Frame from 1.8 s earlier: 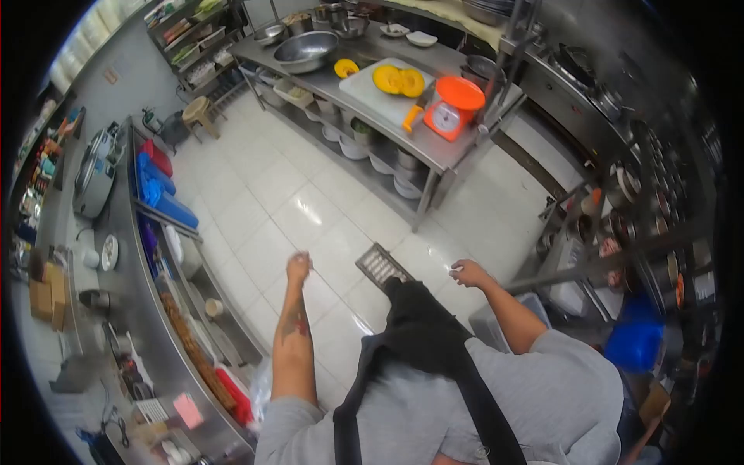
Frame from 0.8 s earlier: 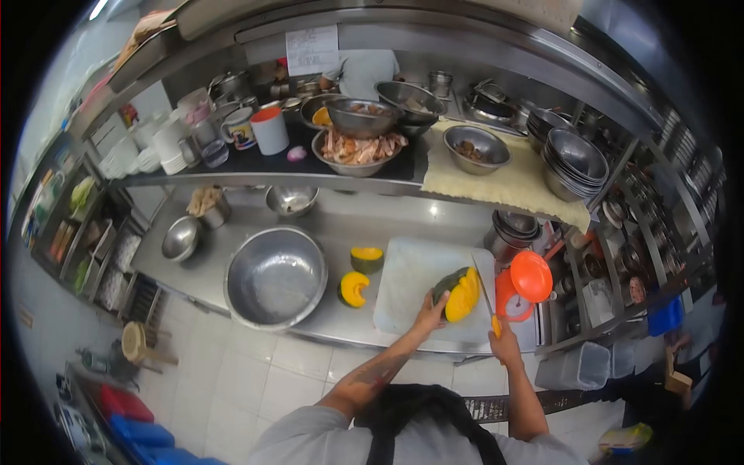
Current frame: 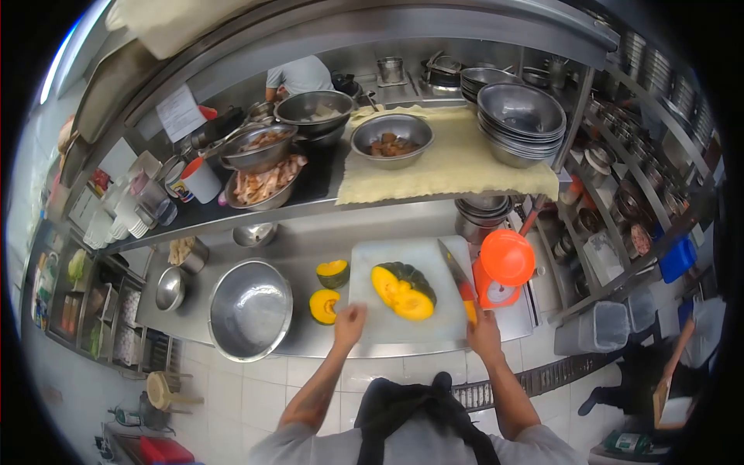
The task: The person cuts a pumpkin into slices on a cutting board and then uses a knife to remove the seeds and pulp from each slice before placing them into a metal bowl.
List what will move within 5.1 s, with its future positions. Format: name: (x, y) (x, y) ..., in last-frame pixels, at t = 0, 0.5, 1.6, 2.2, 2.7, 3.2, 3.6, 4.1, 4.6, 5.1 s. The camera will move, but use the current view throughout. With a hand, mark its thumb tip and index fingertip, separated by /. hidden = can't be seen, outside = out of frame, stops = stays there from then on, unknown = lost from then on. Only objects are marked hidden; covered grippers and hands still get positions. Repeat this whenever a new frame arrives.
chef's knife with orange handle: (459, 281) (459, 277) (459, 277) (465, 304) (470, 323) (462, 319) (443, 307) (413, 286) (422, 301) (432, 310)
large green-skinned pumpkin chunk: (403, 291) (403, 291) (403, 291) (395, 304) (391, 304) (397, 299) (395, 298) (402, 297) (403, 297) (416, 308)
left hand: (363, 311)/(362, 316) (360, 438)/(362, 435) (383, 281)/(375, 275) (379, 286)/(376, 282) (393, 319)/(361, 302) (392, 312)/(391, 283) (391, 314)/(390, 290) (390, 313)/(391, 291) (388, 311)/(391, 290) (404, 321)/(412, 297)
right hand: (472, 327)/(479, 309) (500, 446)/(501, 444) (470, 330)/(471, 327) (467, 319)/(473, 311) (473, 337)/(472, 336) (471, 331)/(473, 326) (455, 315)/(461, 308) (427, 284)/(429, 282) (432, 310)/(431, 302) (441, 333)/(443, 322)

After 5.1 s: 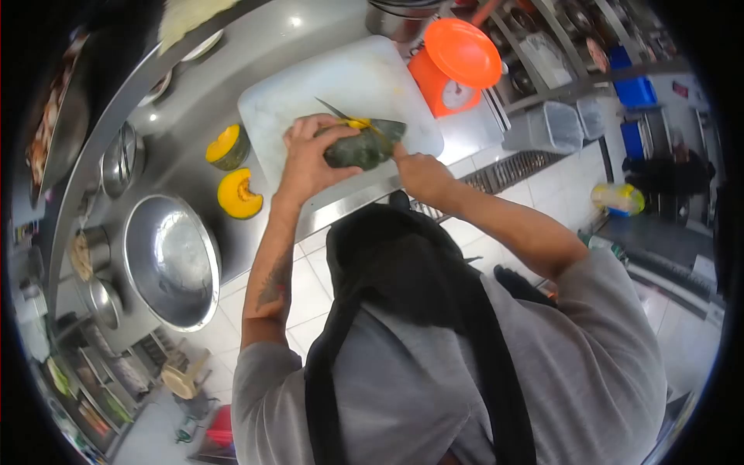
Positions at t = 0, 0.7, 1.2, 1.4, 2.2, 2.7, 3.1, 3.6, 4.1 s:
chef's knife with orange handle: (381, 138) (375, 117) (375, 120) (389, 120) (403, 148) (387, 171) (367, 151) (385, 172) (359, 171)
large green-skinned pumpkin chunk: (358, 143) (354, 117) (358, 118) (355, 114) (353, 133) (329, 154) (335, 162) (311, 164) (300, 160)
left hand: (353, 170)/(352, 132) (338, 149)/(338, 96) (338, 150)/(352, 104) (339, 146)/(344, 92) (332, 161)/(339, 113) (327, 177)/(323, 127) (329, 185)/(320, 138) (320, 179)/(287, 147) (311, 164)/(282, 143)
right hand: (407, 166)/(401, 151) (395, 146)/(388, 130) (395, 153)/(393, 142) (401, 147)/(396, 134) (421, 168)/(414, 157) (410, 192)/(402, 176) (378, 166)/(377, 156) (411, 194)/(420, 186) (404, 190)/(419, 184)

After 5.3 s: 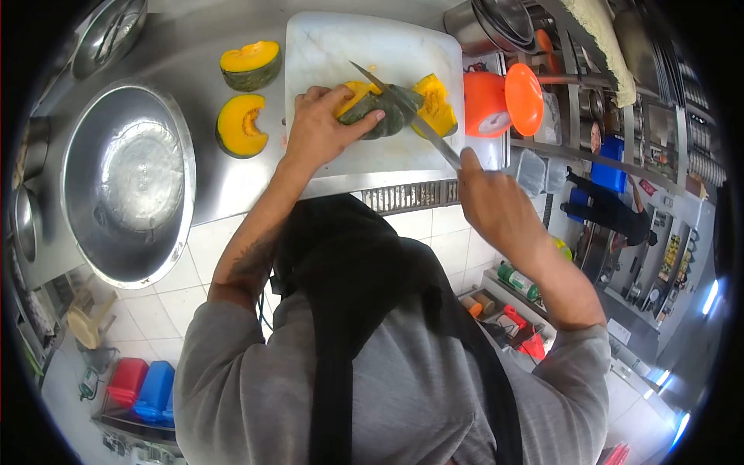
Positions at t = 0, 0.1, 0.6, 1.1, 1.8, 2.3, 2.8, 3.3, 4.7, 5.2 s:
chef's knife with orange handle: (432, 137) (426, 121) (402, 116) (407, 122) (391, 121) (400, 147) (413, 180) (405, 163) (418, 147) (426, 133)
large green-skinned pumpkin chunk: (372, 110) (372, 103) (381, 116) (401, 143) (401, 143) (380, 116) (385, 104) (335, 107) (351, 117) (353, 113)
left hand: (375, 118)/(352, 94) (377, 110)/(353, 90) (383, 124)/(353, 101) (396, 66)/(376, 54) (378, 80)/(365, 48) (356, 122)/(334, 80) (338, 136)/(377, 119) (359, 95)/(329, 49) (351, 144)/(337, 70) (356, 109)/(346, 78)
right hand: (471, 178)/(472, 162) (469, 162)/(466, 143) (414, 143)/(417, 134) (423, 148)/(428, 139) (401, 154)/(411, 151) (406, 177)/(413, 167) (424, 220)/(433, 214) (422, 194)/(429, 185) (439, 190)/(451, 176) (442, 161)/(455, 144)

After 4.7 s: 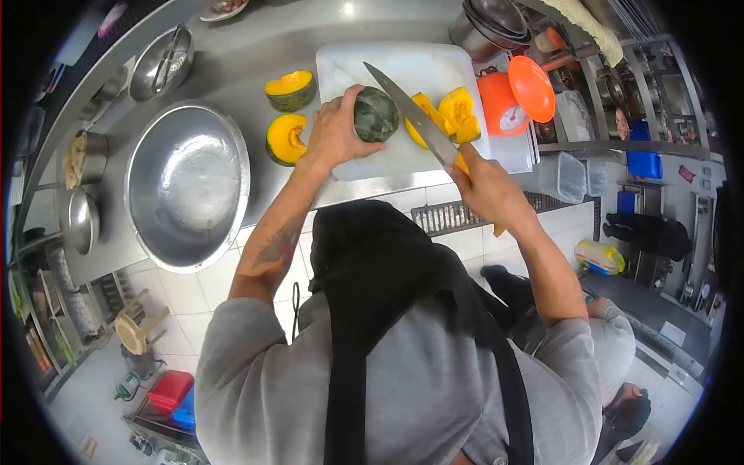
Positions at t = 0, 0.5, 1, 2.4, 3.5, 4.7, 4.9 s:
chef's knife with orange handle: (430, 134) (433, 120) (424, 98) (384, 127) (409, 137) (401, 140) (380, 159)
large green-skinned pumpkin chunk: (370, 115) (373, 112) (368, 109) (369, 128) (365, 130) (364, 131) (350, 137)
left hand: (379, 143)/(358, 84) (378, 114)/(366, 90) (374, 118)/(368, 89) (383, 143)/(349, 97) (370, 136)/(355, 110) (363, 104)/(357, 92) (355, 33)/(350, 34)
right hand: (453, 166)/(465, 156) (450, 140)/(462, 127) (438, 108)/(452, 102) (398, 150)/(405, 145) (427, 169)/(440, 161) (418, 169)/(424, 160) (401, 185)/(403, 168)

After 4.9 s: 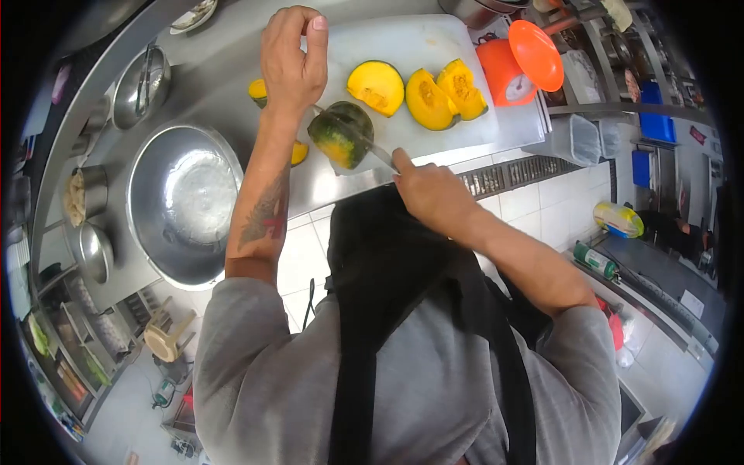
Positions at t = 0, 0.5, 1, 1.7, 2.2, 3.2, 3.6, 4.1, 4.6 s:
chef's knife with orange handle: (378, 153) (387, 137) (391, 137) (465, 115) (431, 137) (411, 131) (403, 133) (403, 125) (511, 157)
large green-skinned pumpkin chunk: (342, 134) (364, 125) (378, 113) (388, 118) (381, 123) (381, 120) (381, 120) (381, 120) (392, 85)
rounded pumpkin slice: (377, 87) (377, 87) (377, 87) (377, 87) (377, 87) (377, 87) (377, 87) (377, 87) (404, 55)
small pumpkin slice: hidden hidden (354, 122) (354, 122) (354, 122) (354, 122) (354, 122) (354, 122) (368, 72)
thin pumpkin slice: hidden hidden hidden hidden hidden hidden hidden (407, 109) (411, 81)
left hand: (322, 24)/(318, 25) (344, 31)/(346, 35) (346, 63)/(347, 69) (377, 126)/(404, 105) (368, 130)/(376, 111) (375, 39)/(367, 51) (368, 41)/(362, 54) (374, 127)/(351, 107) (415, 114)/(398, 67)
right hand: (403, 179)/(405, 159) (431, 176)/(420, 151) (404, 161)/(408, 148) (471, 153)/(484, 151) (453, 164)/(462, 148) (428, 153)/(429, 138) (422, 156)/(419, 144) (425, 159)/(430, 148) (513, 193)/(518, 192)

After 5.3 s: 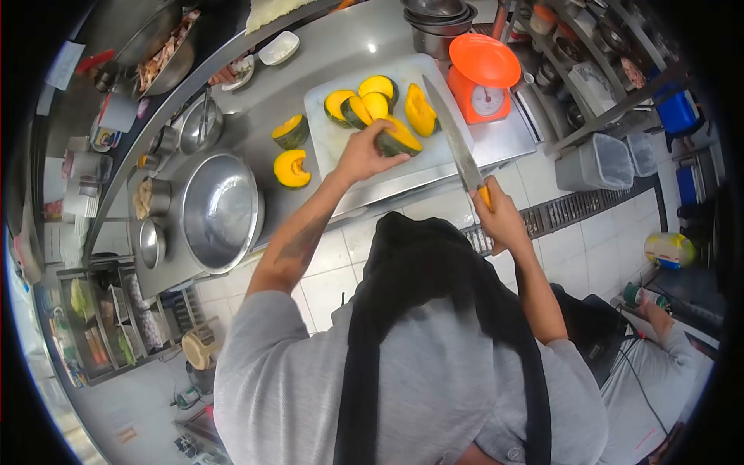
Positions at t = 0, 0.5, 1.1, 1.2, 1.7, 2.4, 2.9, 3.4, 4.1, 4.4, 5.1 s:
chef's knife with orange handle: (463, 157) (394, 169) (388, 132) (393, 131) (387, 172) (378, 144) (371, 169) (354, 147) (345, 146) (354, 149) (357, 151)
green-skinned pumpkin wedge: (398, 137) (352, 148) (365, 148) (371, 151) (336, 159) (353, 152) (354, 153) (367, 151) stops
left hand: (399, 151)/(392, 133) (323, 144)/(324, 147) (344, 168)/(336, 140) (346, 171)/(349, 141) (330, 146)/(309, 139) (338, 154)/(326, 134) (323, 143)/(318, 138) (329, 148)/(324, 137) (326, 146)/(320, 137) (289, 102)/(290, 99) (338, 131)/(341, 116)
right hand: (473, 192)/(483, 189) (412, 192)/(422, 181) (401, 151)/(413, 140) (407, 152)/(420, 143) (403, 192)/(414, 186) (392, 160)/(407, 151) (384, 186)/(398, 179) (373, 154)/(383, 144) (367, 156)/(370, 148) (375, 161)/(375, 151) (380, 160)/(378, 153)

